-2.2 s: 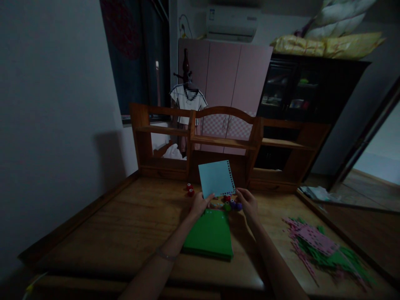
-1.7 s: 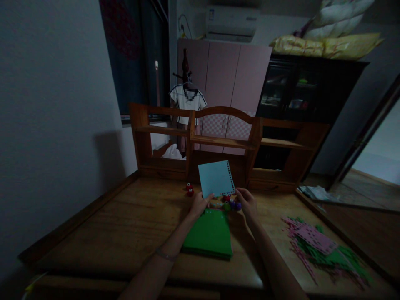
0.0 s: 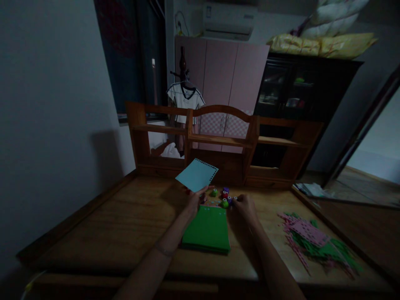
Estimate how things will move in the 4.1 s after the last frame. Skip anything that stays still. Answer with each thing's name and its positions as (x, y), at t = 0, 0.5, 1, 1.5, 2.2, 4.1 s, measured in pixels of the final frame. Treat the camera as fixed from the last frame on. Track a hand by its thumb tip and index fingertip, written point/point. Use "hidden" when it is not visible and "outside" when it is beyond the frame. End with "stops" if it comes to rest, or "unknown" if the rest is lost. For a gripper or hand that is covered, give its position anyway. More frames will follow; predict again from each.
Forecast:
light blue paper sheet with punched edges: (197, 175) (202, 175) (204, 175) (207, 175) (212, 176) (214, 180)
small purple craft punch: (235, 201) (239, 189) (234, 187) (222, 193) stops
right hand: (235, 199)/(236, 204) (243, 188)/(239, 188) (235, 190)/(234, 186) (227, 195)/(226, 191) (229, 193)/(227, 190) (222, 198)/(222, 193)

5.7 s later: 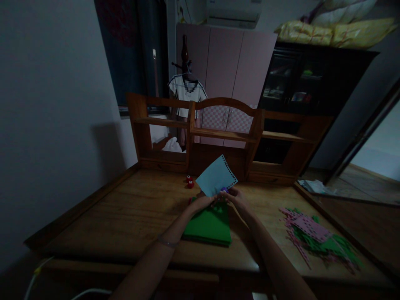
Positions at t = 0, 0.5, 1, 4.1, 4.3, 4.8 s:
light blue paper sheet with punched edges: hidden hidden (217, 175) hidden (190, 166) (199, 167)
small purple craft punch: (224, 190) (225, 191) (225, 190) (236, 193) stops
small red craft punch: (191, 183) (191, 183) (191, 183) (201, 170) (228, 173) (223, 188)
right hand: (224, 193)/(222, 192) (224, 193)/(223, 194) (224, 192)/(224, 194) (201, 172)/(201, 170) (229, 174)/(228, 171) (218, 188)/(218, 182)

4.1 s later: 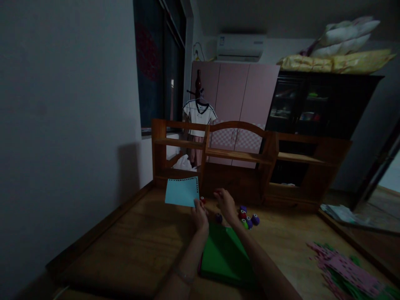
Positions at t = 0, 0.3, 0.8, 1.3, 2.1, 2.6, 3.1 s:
light blue paper sheet with punched edges: hidden (206, 188) (215, 189) (214, 191) (216, 191) stops
small red craft punch: (218, 193) (248, 198) (242, 214) (248, 210) (247, 211) stops
right hand: (217, 195)/(216, 192) (248, 199)/(245, 195) (236, 214)/(235, 207) (242, 210)/(242, 208) (241, 211)/(240, 208) (243, 210)/(240, 202) (248, 203)/(239, 209)

